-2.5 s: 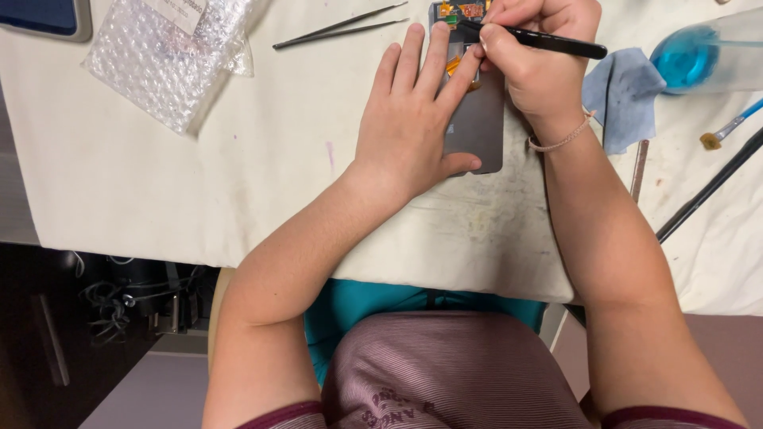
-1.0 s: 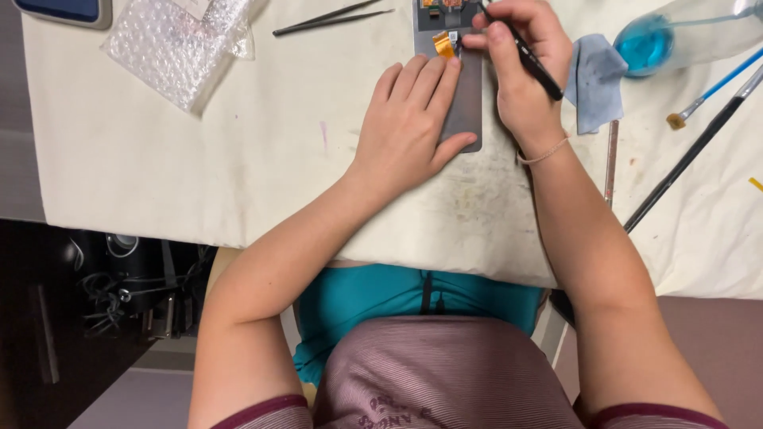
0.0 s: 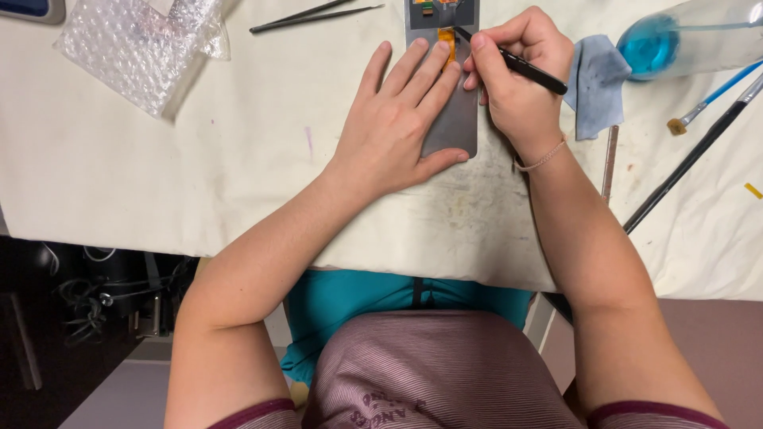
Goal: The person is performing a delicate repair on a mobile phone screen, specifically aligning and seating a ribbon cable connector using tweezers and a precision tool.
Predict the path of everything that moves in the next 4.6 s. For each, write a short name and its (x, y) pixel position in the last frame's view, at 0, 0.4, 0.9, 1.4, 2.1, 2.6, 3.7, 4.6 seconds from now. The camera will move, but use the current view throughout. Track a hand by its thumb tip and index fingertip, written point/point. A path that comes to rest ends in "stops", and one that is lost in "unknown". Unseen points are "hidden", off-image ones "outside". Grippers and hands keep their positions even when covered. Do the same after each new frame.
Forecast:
black curved-tip tweezers: (513, 62) (512, 65) (515, 66) (511, 63) (519, 63) (554, 59) (514, 65) (544, 60)
right hand: (478, 31)/(489, 48) (479, 33)/(491, 47) (480, 35)/(494, 47) (476, 34)/(489, 45) (486, 32)/(497, 45) (525, 16)/(532, 33) (479, 34)/(491, 45) (512, 22)/(525, 35)

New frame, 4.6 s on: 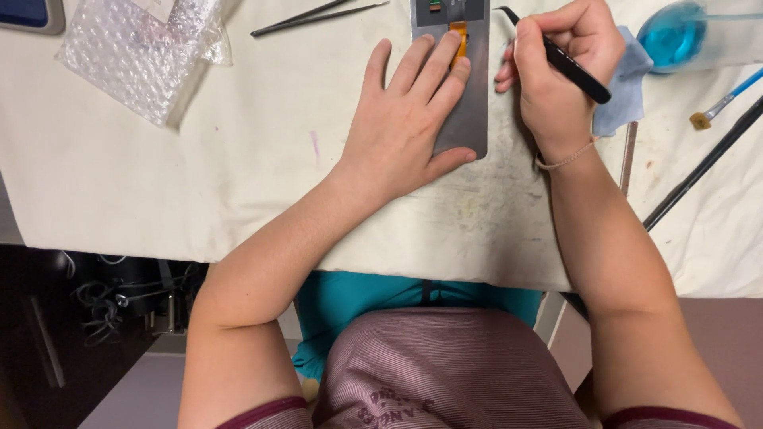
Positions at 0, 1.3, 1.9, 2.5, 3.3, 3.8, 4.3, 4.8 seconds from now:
gray phone screen panel with ribbon cable: (453, 74) (451, 74) (462, 70) (469, 70) (456, 68) stops
black curved-tip tweezers: (558, 56) (523, 58) (551, 65) outside (744, 153) stops
small brush with clear reddish handle: (628, 153) (628, 153) (628, 153) (628, 153) (660, 188) (639, 102) outside outside
left hand: (476, 155)/(461, 60) (471, 156)/(462, 61) (482, 162)/(471, 66) (496, 153)/(475, 65) (479, 127)/(446, 40) (467, 145)/(461, 82) (450, 172)/(466, 70) (440, 163)/(460, 75)
right hand: (524, 16)/(538, 30) (486, 23)/(505, 38) (524, 31)/(539, 40) (754, 158)/outside (649, 222)/(655, 224) (605, 75)/(614, 45) outside outside

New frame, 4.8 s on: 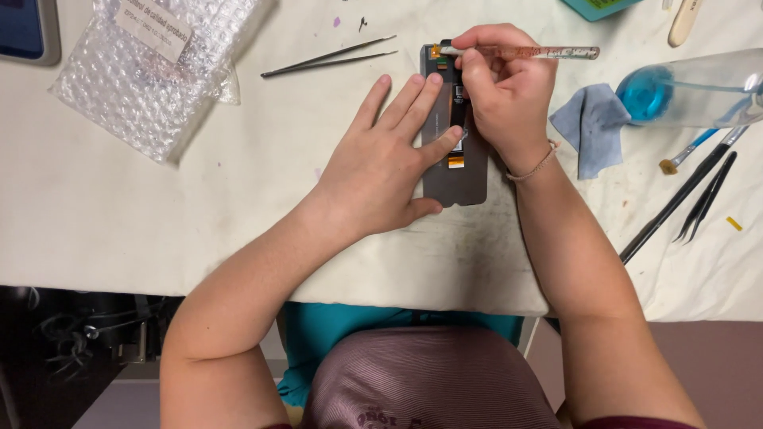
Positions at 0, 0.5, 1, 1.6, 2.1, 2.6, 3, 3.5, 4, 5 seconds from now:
small brush with clear reddish handle: (519, 52) (514, 60) (515, 58) (523, 53) (520, 57) (521, 55) (519, 62) (513, 69) (526, 49) (528, 47)
right hand: (471, 49)/(458, 48) (468, 52)/(454, 50) (474, 55)/(457, 52) (477, 49)/(462, 50) (475, 57)/(459, 55) (478, 60)/(459, 61) (475, 66)/(457, 67) (474, 69)/(455, 70) (482, 56)/(464, 59) (481, 49)/(466, 52)

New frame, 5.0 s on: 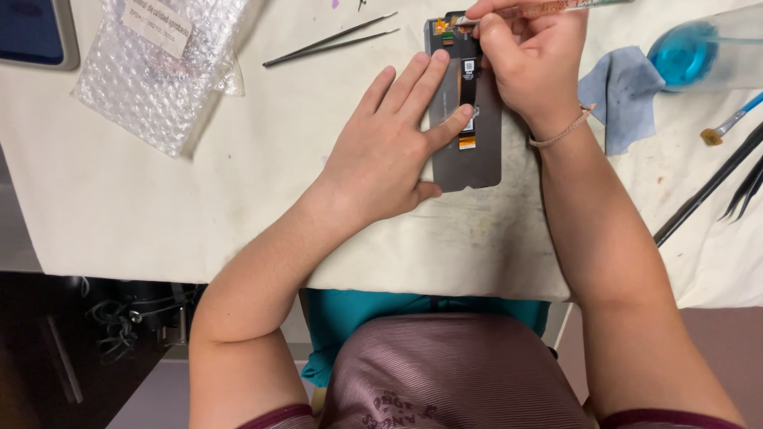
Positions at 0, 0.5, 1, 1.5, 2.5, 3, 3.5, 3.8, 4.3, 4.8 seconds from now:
small brush with clear reddish handle: (542, 10) (544, 9) (526, 6) (486, 18) (494, 15) (494, 20) (486, 23) (487, 22) (539, 16) (537, 18)
right hand: (489, 16)/(472, 20) (491, 15)/(474, 21) (497, 14)/(478, 17) (502, 11)/(485, 16) (513, 3)/(509, 26) (514, 13)/(503, 30) (509, 18)/(488, 22) (506, 20)/(484, 25) (497, 24)/(476, 27) (494, 27)/(473, 32)

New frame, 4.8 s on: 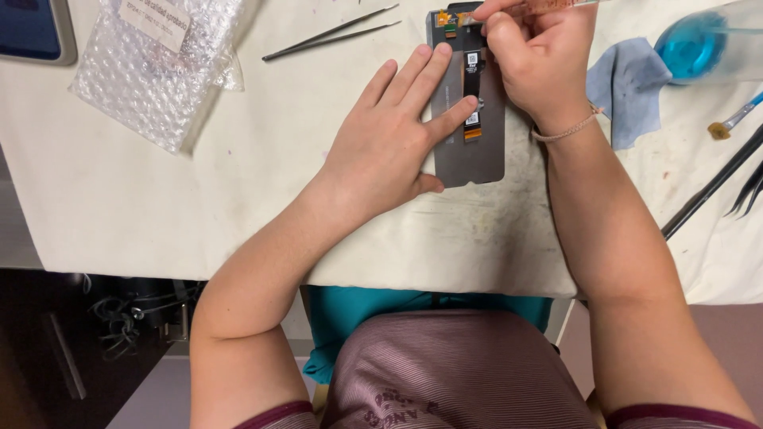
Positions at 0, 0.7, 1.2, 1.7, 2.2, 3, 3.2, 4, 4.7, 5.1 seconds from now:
small brush with clear reddish handle: (542, 6) (487, 21) (501, 12) (493, 25) (492, 30) (533, 18) (529, 16) (532, 28) (572, 44) (569, 38)
right hand: (498, 16)/(477, 21) (512, 18)/(490, 19) (521, 5)/(506, 16) (517, 18)/(496, 20) (515, 20)/(496, 25) (505, 19)/(483, 18) (503, 25)/(483, 26) (507, 38)/(483, 38) (516, 43)/(496, 43) (516, 46)/(493, 46)

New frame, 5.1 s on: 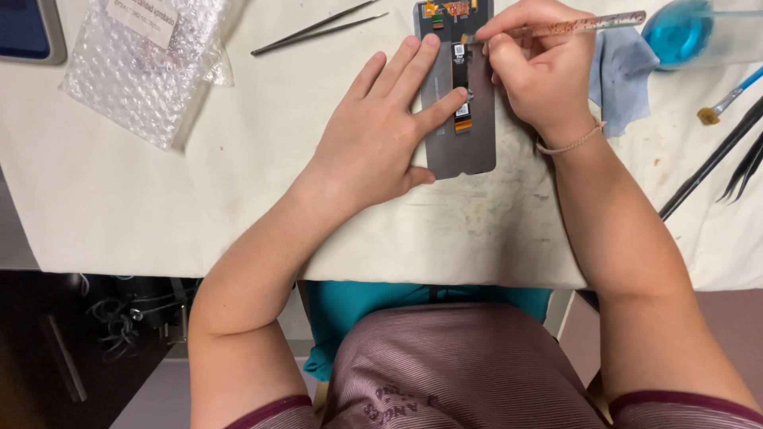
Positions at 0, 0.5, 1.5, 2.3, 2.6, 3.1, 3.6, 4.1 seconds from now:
small brush with clear reddish handle: (554, 29) (554, 33) (542, 44) (552, 38) (560, 33) (539, 62) (533, 84) (538, 75)
right hand: (503, 38)/(480, 39) (500, 45)/(479, 50) (488, 55)/(470, 58) (498, 53)/(481, 55) (504, 50)/(484, 53) (490, 61)/(472, 61) (501, 74)/(502, 70) (509, 77)/(511, 72)

